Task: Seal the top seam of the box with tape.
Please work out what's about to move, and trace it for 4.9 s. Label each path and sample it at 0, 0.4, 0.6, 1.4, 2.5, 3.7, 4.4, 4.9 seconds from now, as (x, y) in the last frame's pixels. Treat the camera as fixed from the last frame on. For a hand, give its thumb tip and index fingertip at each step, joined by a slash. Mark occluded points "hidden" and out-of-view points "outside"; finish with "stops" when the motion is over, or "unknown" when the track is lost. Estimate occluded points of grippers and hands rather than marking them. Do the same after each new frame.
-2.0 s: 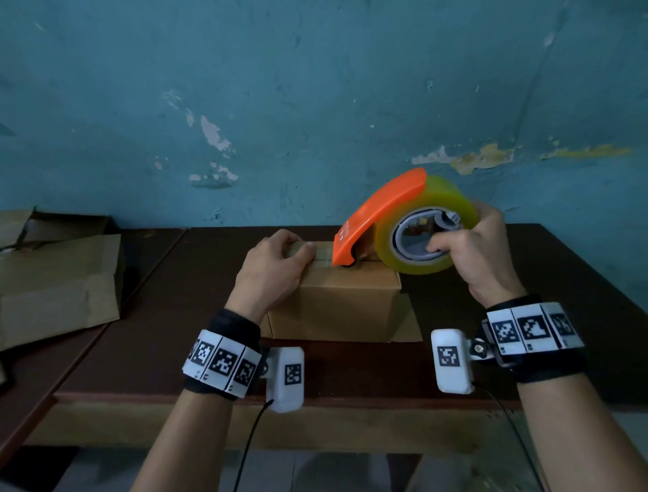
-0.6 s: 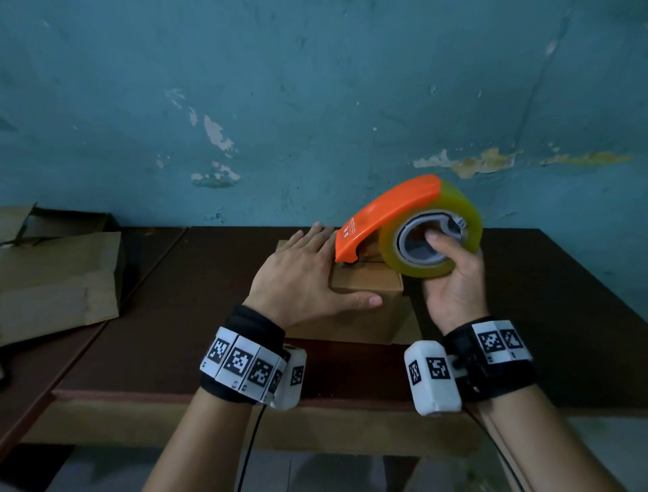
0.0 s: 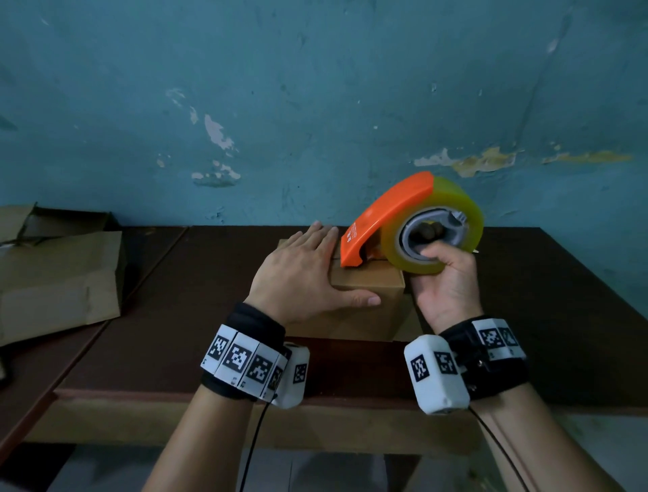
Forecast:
small brown cardboard box: (346, 290) (346, 290) (345, 290) (338, 290) (320, 290) (312, 288) (295, 287) (295, 288)
orange tape dispenser with tape roll: (416, 223) (436, 224) (435, 222) (433, 221) (416, 225) (433, 231) (439, 234) (438, 236)
left hand: (375, 299)/(336, 224) (373, 299)/(335, 227) (372, 298)/(338, 227) (403, 297)/(352, 225) (393, 286)/(333, 263) (389, 283)/(351, 253) (370, 280)/(335, 247) (376, 274)/(355, 235)
right hand: (416, 251)/(418, 221) (439, 253)/(445, 216) (439, 250)/(442, 213) (440, 249)/(440, 215) (423, 252)/(425, 220) (443, 248)/(448, 226) (453, 262)/(454, 235) (452, 264)/(456, 237)

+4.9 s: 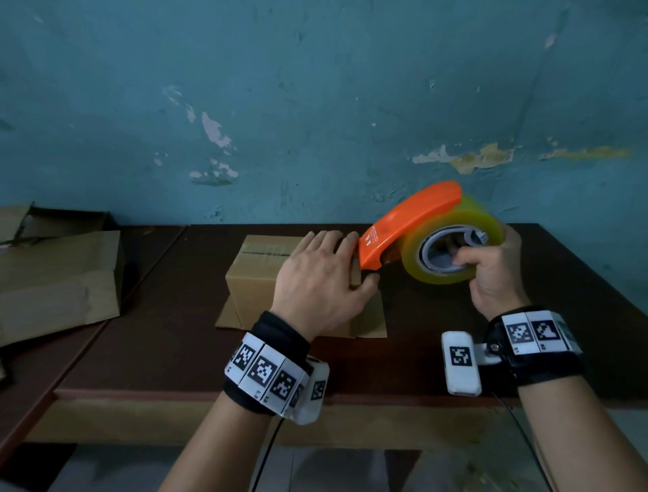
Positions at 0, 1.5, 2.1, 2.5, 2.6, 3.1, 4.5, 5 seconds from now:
small brown cardboard box: (295, 285) (282, 280) stops
orange tape dispenser with tape roll: (436, 232) (450, 244) (435, 252) (423, 252) (421, 252) (438, 267) (448, 270) (448, 270)
left hand: (376, 270)/(353, 232) (358, 278)/(338, 231) (354, 284)/(342, 224) stops
right hand: (451, 260)/(455, 233) (467, 273)/(466, 235) (453, 276)/(447, 243) (445, 271)/(443, 248) (442, 270)/(442, 249) (458, 279)/(461, 264) (355, 263)/(357, 256) (344, 275)/(353, 262)

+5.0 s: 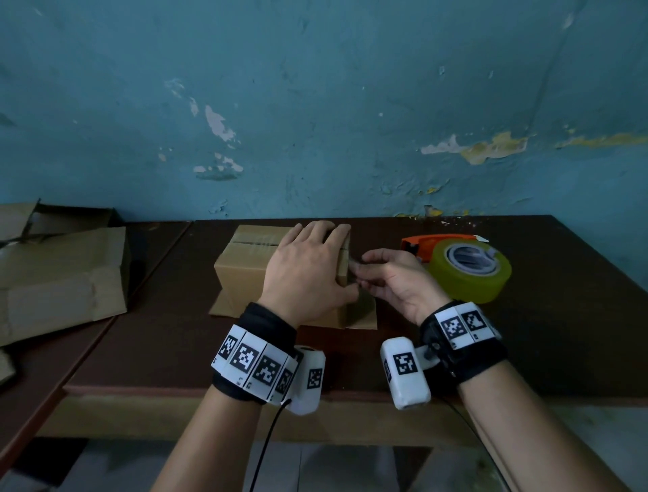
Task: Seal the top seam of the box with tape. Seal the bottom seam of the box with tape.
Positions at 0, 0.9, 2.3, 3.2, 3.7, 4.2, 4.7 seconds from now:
small brown cardboard box: (283, 276) (283, 276) (283, 276) (312, 270) (342, 276) (356, 277) (355, 283)
orange tape dispenser with tape roll: (461, 265) (461, 265) (461, 265) (461, 265) (455, 267) (480, 194) (461, 190)
left hand: (360, 282)/(347, 221) (362, 288)/(346, 220) (363, 268)/(347, 221) (296, 225)/(266, 201) (329, 235)/(312, 221) (333, 230)/(321, 210) (325, 180)/(344, 216)
right hand: (352, 270)/(361, 257) (349, 266)/(345, 274) (354, 270)/(351, 282) (502, 205)/(498, 210) (478, 268)/(493, 273) (503, 214)/(493, 205) (467, 214)/(468, 188)

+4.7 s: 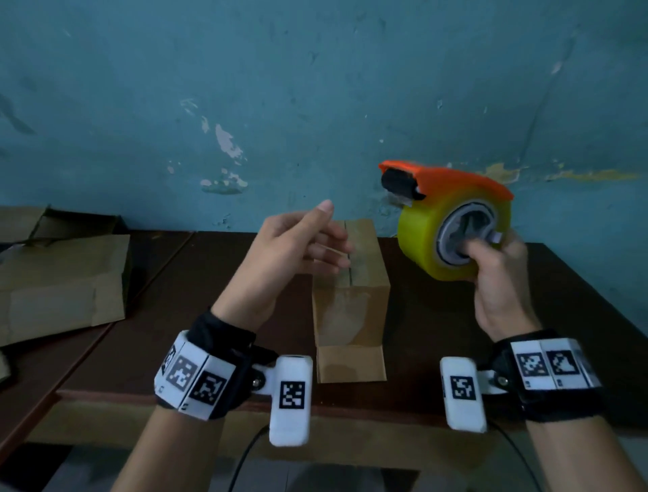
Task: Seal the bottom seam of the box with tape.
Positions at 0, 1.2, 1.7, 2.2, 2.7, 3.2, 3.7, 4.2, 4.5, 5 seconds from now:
orange tape dispenser with tape roll: (451, 219) (417, 227) (418, 242) (432, 248) (463, 257) (488, 265) (493, 266) (500, 270) (507, 272) (511, 279)
strip of clear tape: hidden hidden hidden (336, 267) (337, 266) (339, 269) (343, 259) (333, 261) (339, 260) (375, 269)
left hand: (325, 204)/(342, 238) (332, 230)/(354, 252) (332, 229)/(340, 262) (326, 241)/(335, 268) (292, 244)/(294, 275) (276, 248)/(277, 279) (286, 235)/(275, 270) (261, 236)/(251, 270) (271, 225)/(261, 261) (335, 231)/(324, 265)
right hand: (458, 240)/(459, 217) (447, 239)/(456, 193) (471, 209)/(442, 210) (487, 214)/(488, 244) (513, 226)/(512, 255) (534, 232)/(534, 264) (526, 241)/(512, 251) (534, 245)/(520, 255) (536, 246)/(533, 263) (508, 244)/(527, 269)

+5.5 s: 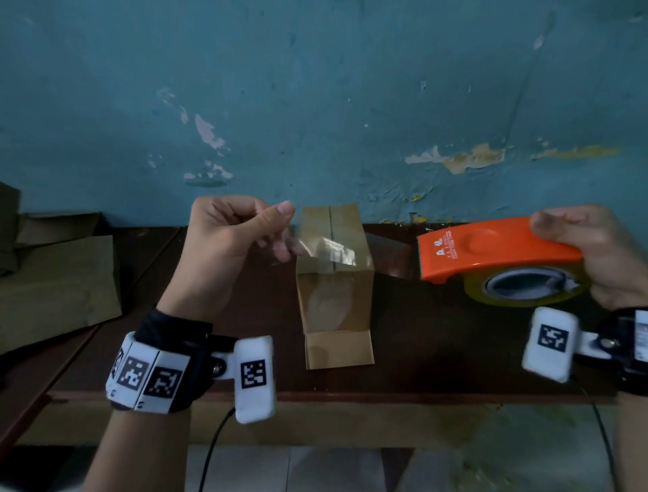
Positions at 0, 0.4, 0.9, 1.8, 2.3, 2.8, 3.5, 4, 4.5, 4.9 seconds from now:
orange tape dispenser with tape roll: (505, 259) (520, 259) (512, 269) (497, 273) (489, 273) (502, 261) (456, 287) (444, 296) stops
strip of clear tape: (354, 252) (358, 248) (350, 255) (378, 265) (387, 261) (378, 256) (372, 255) (374, 254) (375, 254) (374, 267)
left hand: (291, 208)/(276, 247) (287, 209)/(276, 243) (278, 215)/(267, 249) (356, 228)/(342, 263) (367, 238)/(356, 267) (349, 222)/(335, 254) (347, 211)/(334, 248) (350, 214)/(337, 249) (352, 217)/(342, 252) (343, 215)/(331, 250)
right hand: (532, 223)/(503, 235) (540, 234)/(527, 253) (514, 257)/(525, 266) (452, 249)/(499, 269) (449, 236)/(491, 258) (487, 230)/(529, 264) (427, 291)/(464, 286) (433, 222)/(444, 229) (398, 242)/(373, 235) (387, 250)/(380, 255)

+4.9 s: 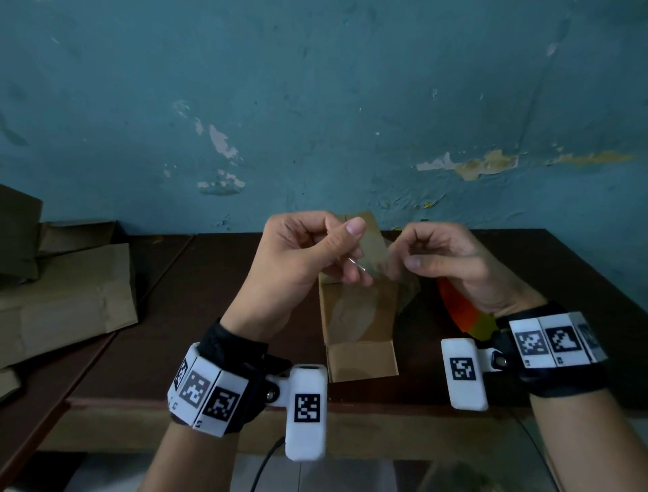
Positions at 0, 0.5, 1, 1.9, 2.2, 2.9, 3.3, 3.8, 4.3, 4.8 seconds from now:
strip of clear tape: (392, 276) (394, 280) (385, 273) (390, 277) (403, 296) (409, 288) (407, 290) (411, 292) (407, 287) (367, 293)
left hand: (361, 225)/(351, 260) (365, 231)/(356, 262) (336, 212)/(318, 267) (329, 249)/(348, 242) (314, 258)/(340, 253) (368, 223)/(381, 252) (377, 240)/(381, 255) (376, 242)/(382, 274) (377, 263)/(374, 257) (339, 285)/(329, 255)
right hand: (404, 259)/(397, 264) (399, 263)/(400, 271) (395, 263)/(392, 275) (404, 259)/(406, 270) (412, 252)/(417, 265) (426, 244)/(427, 257) (423, 235)/(421, 246) (421, 233)/(420, 246) (413, 235)/(409, 246) (398, 270)/(386, 262)

